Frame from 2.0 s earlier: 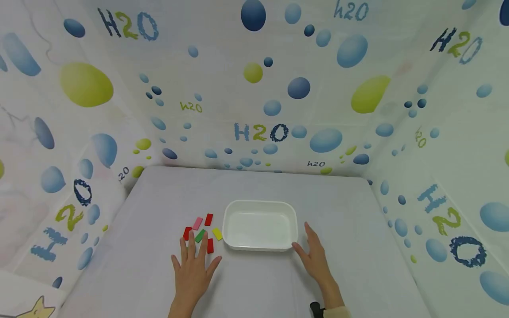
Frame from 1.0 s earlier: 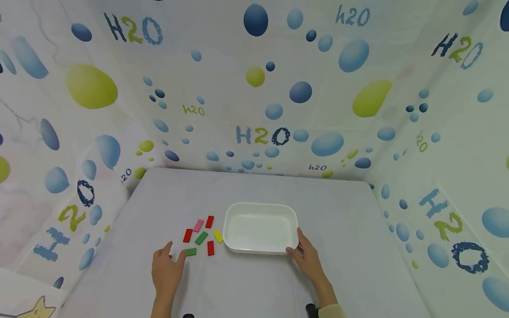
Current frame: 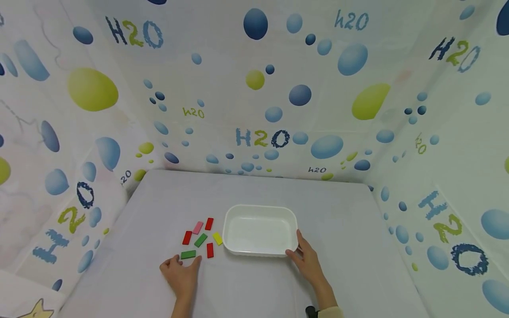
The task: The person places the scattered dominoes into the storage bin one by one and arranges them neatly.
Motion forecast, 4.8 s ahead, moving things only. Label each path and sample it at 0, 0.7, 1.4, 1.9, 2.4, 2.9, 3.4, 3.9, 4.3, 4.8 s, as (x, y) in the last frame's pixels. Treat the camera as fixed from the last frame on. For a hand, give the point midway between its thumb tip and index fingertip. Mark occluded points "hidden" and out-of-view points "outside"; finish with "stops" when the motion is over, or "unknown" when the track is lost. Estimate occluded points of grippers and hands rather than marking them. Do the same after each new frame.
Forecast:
green domino: (188, 254) (189, 255) (188, 255) (187, 249) (207, 225) (247, 217) (269, 219) (282, 226) (285, 232) (288, 234)
left hand: (180, 257) (182, 254) (180, 254) (179, 249) (200, 226) (240, 216) (261, 218) (275, 225) (278, 230) (280, 237)

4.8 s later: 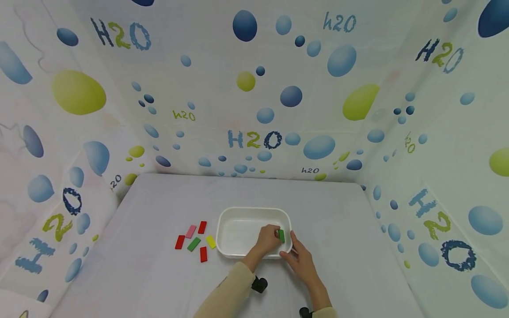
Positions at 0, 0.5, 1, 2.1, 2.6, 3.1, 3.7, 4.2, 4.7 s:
left hand: (274, 238) (272, 240) (269, 227) (178, 216) (171, 237) (172, 241) stops

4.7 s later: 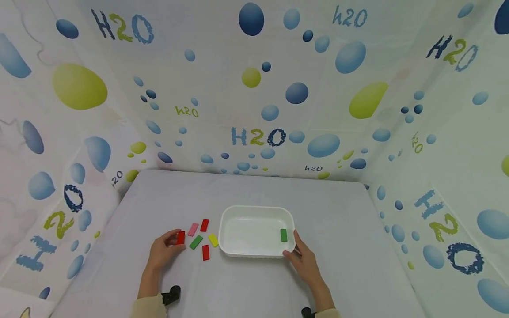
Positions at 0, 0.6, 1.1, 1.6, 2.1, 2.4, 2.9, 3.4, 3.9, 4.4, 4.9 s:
red domino: (181, 237) (180, 238) (183, 235) (201, 222) (238, 219) (255, 221) (270, 225) (276, 232) (278, 237) stops
left hand: (176, 238) (175, 239) (179, 235) (196, 221) (233, 220) (250, 221) (264, 224) (270, 232) (271, 236) stops

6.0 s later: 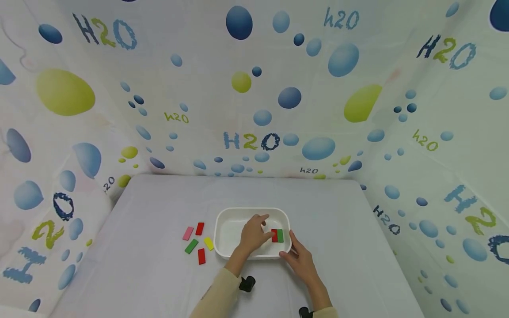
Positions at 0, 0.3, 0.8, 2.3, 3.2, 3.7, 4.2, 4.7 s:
left hand: (265, 224) (251, 217) (189, 209) (175, 232) (182, 232) stops

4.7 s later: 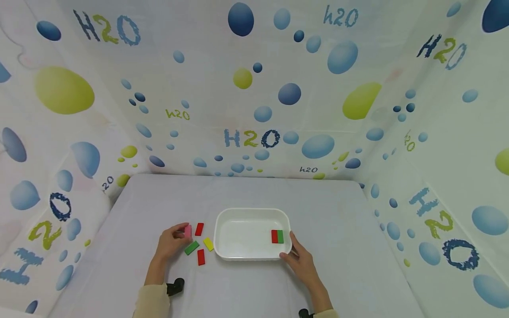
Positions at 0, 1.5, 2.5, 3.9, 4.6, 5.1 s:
pink domino: (188, 231) (240, 214) (264, 229) (269, 237) stops
left hand: (183, 231) (235, 213) (259, 230) (262, 236) (262, 236) (260, 231)

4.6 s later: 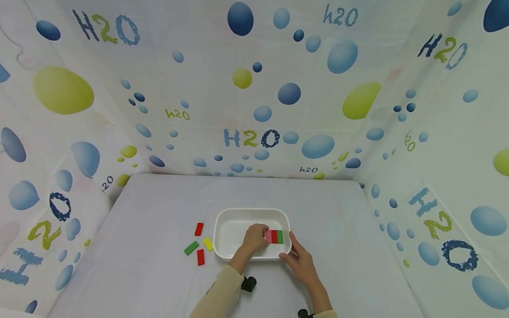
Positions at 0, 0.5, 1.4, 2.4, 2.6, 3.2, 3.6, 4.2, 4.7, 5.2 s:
left hand: (262, 236) (260, 231) (187, 210) (180, 246) (181, 247) (185, 246) (187, 247) stops

